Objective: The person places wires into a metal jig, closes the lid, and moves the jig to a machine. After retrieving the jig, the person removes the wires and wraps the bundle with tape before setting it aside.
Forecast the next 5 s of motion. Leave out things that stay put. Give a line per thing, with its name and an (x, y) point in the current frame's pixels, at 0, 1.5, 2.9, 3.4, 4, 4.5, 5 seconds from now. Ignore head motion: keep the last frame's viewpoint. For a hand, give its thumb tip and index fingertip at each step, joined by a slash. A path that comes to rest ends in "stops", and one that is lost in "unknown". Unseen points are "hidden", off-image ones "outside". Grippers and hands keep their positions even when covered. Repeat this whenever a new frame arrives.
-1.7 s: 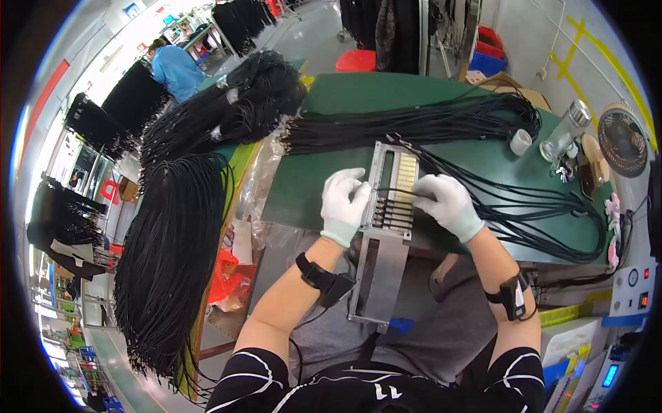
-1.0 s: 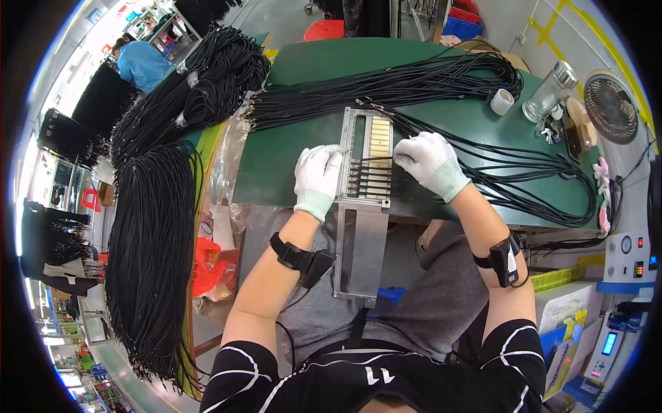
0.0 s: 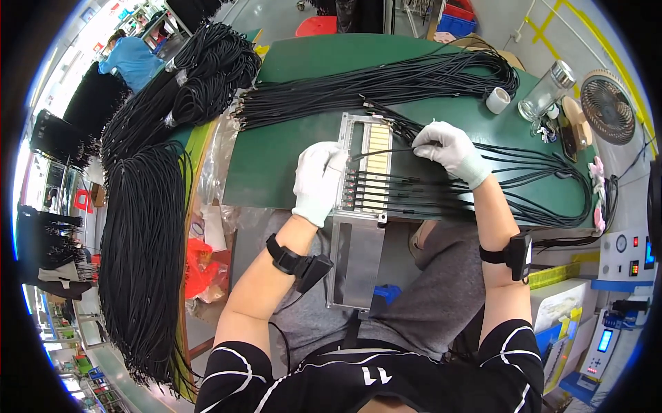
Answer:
left hand: (352, 159)/(342, 159) (336, 154)/(338, 151) (342, 152)/(337, 150) (341, 152)/(341, 151) (373, 171)/(373, 158) (356, 151)/(352, 147) (335, 145)/(335, 144)
right hand: (417, 157)/(417, 147) (403, 165)/(407, 165) (399, 160)/(400, 154) (399, 160)/(398, 156) (414, 133)/(420, 128) (370, 157)/(373, 151) (401, 153)/(403, 149)

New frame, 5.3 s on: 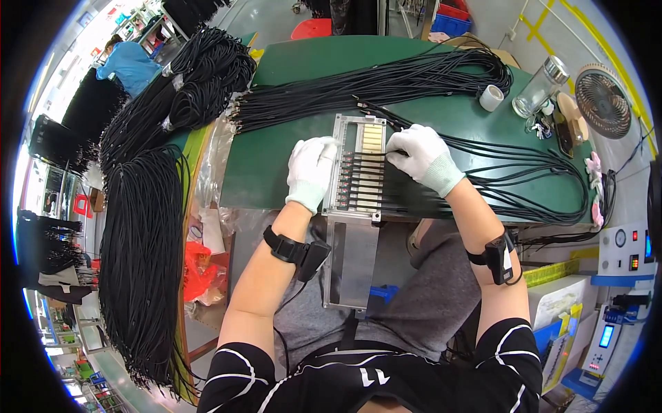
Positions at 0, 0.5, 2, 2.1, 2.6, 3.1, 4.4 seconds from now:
metal jig with hinged lid: (357, 168) (358, 169) (358, 169) (358, 168) (358, 169) (342, 173) hidden
bunch of looped black cables: (496, 179) (500, 181) (500, 180) (500, 179) (497, 180) (512, 177) (539, 219)
left hand: (336, 148)/(338, 145) (367, 168)/(367, 154) (345, 145)/(343, 138) (359, 152)/(357, 139) (359, 159)/(359, 146) (329, 140)/(327, 139) (363, 130)/(361, 126)
right hand: (391, 156)/(394, 152) (410, 129)/(416, 125) (383, 146)/(387, 143) (381, 147)/(386, 143) (406, 122)/(411, 120) (345, 152)/(347, 141) (446, 260)/(449, 253)

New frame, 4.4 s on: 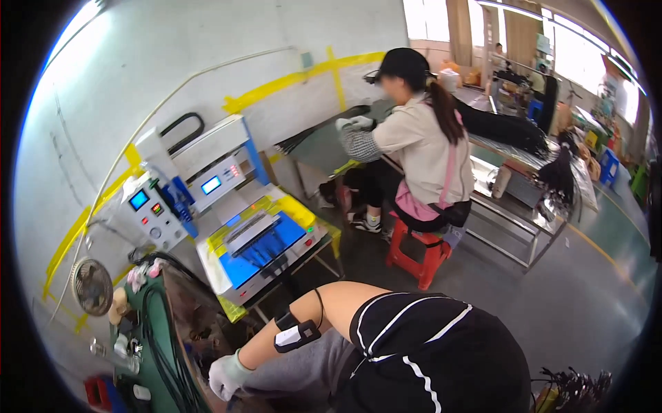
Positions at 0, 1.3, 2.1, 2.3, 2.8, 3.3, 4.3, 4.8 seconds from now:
bunch of looped black cables: (165, 356) (173, 404) (173, 398) (174, 395) (177, 391) (176, 389) (178, 384) (175, 396)
right hand: (228, 399)/(226, 397) outside outside outside outside outside outside outside

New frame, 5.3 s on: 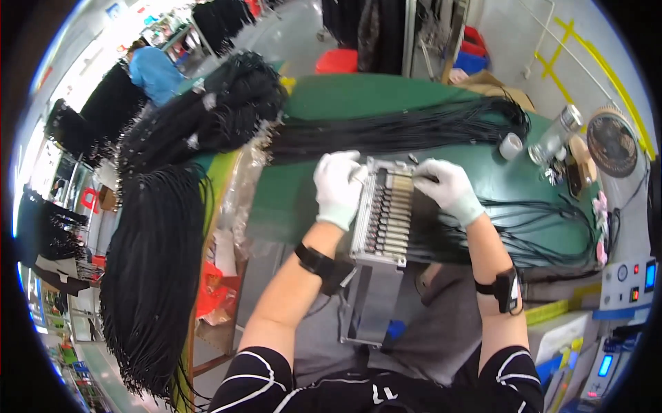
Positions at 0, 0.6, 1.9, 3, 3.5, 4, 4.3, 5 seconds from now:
metal jig with hinged lid: (384, 213) (386, 214) (384, 217) (385, 214) (390, 213) (407, 212) (406, 212) (415, 216)
bunch of looped black cables: (512, 229) (507, 235) (507, 233) (509, 235) (513, 235) (490, 222) (482, 214) (495, 215)
left hand: (362, 169)/(358, 165) (363, 173)/(365, 171) (388, 179)/(384, 175) (364, 168)/(366, 167) (376, 168)/(378, 165) (415, 191)/(415, 181) (401, 167)/(395, 170) (404, 169)/(397, 171)
right hand: (418, 182)/(420, 177) (424, 186)/(425, 184) (405, 177)/(408, 174) (419, 174)/(417, 171) (423, 173)/(421, 172) (448, 170)/(443, 159) (450, 169)/(444, 161) (449, 167)/(446, 164)

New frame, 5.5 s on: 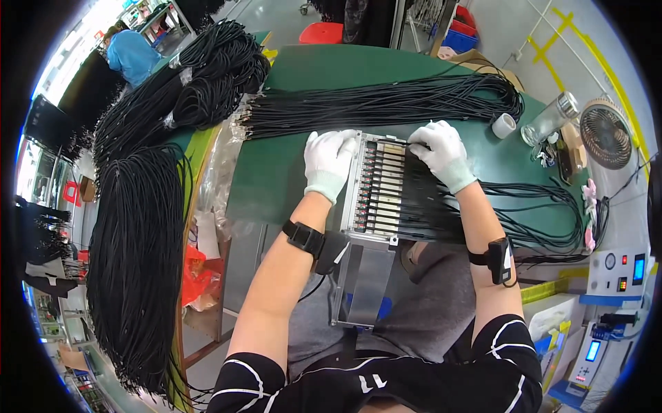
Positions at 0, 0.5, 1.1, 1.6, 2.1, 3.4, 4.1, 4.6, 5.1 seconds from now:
metal jig with hinged lid: (376, 188) (371, 189) (370, 187) (369, 190) (374, 194) (362, 171) (362, 171) (373, 163) hidden
metal jig with hinged lid: hidden hidden hidden hidden hidden (533, 369) (430, 236) (389, 220) (400, 183)
bunch of looped black cables: (499, 215) (496, 214) (492, 209) (502, 205) (502, 205) (502, 205) (502, 205) (523, 195) (599, 284)
bunch of looped black cables: hidden hidden hidden hidden hidden (483, 375) (449, 303) (427, 278) (431, 270)
left hand: (353, 141)/(353, 138) (349, 143)/(350, 140) (345, 149)/(346, 143) (328, 175)/(333, 167) (330, 189)/(331, 179) (392, 269)/(404, 262) (401, 274)/(411, 247) (361, 243)/(368, 221) (355, 186)/(365, 168)
right hand: (415, 146)/(416, 142) (403, 148)/(402, 143) (406, 185)/(390, 176) (404, 215)/(386, 200) (383, 281)/(367, 269) (540, 391)/(541, 394) (481, 194)/(478, 182) (363, 132)/(385, 129) unknown

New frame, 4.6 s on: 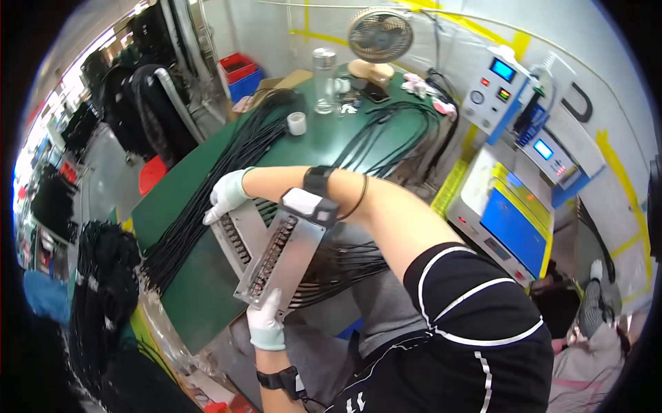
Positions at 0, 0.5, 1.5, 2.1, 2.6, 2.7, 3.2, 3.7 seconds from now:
metal jig with hinged lid: (240, 235) (513, 73) (528, 214) (549, 211) (565, 211) (572, 208) stops
metal jig with hinged lid: (281, 259) (265, 231) (251, 232) (247, 231) (251, 231) (252, 229) (253, 229) (251, 235)
bunch of looped black cables: (362, 145) (458, 123) (496, 264) (485, 264) (492, 264) (510, 236) stops
bunch of looped black cables: (346, 266) (350, 258) (342, 259) (341, 260) (343, 261) (345, 261) (343, 260) (327, 258)
left hand: (278, 290)/(272, 273) (239, 260)/(238, 244) (221, 253)/(224, 242) (221, 251)/(226, 242) (221, 251)/(224, 242) (221, 250)/(226, 243) (224, 245)/(226, 237) (239, 274)/(209, 252)
right hand: (214, 223)/(229, 207) (592, 71)/(570, 59) (531, 215)/(537, 215) (536, 220)/(538, 229) (541, 234)/(542, 231) (539, 254)/(542, 243) (527, 278)/(535, 257) (431, 177)/(424, 177)

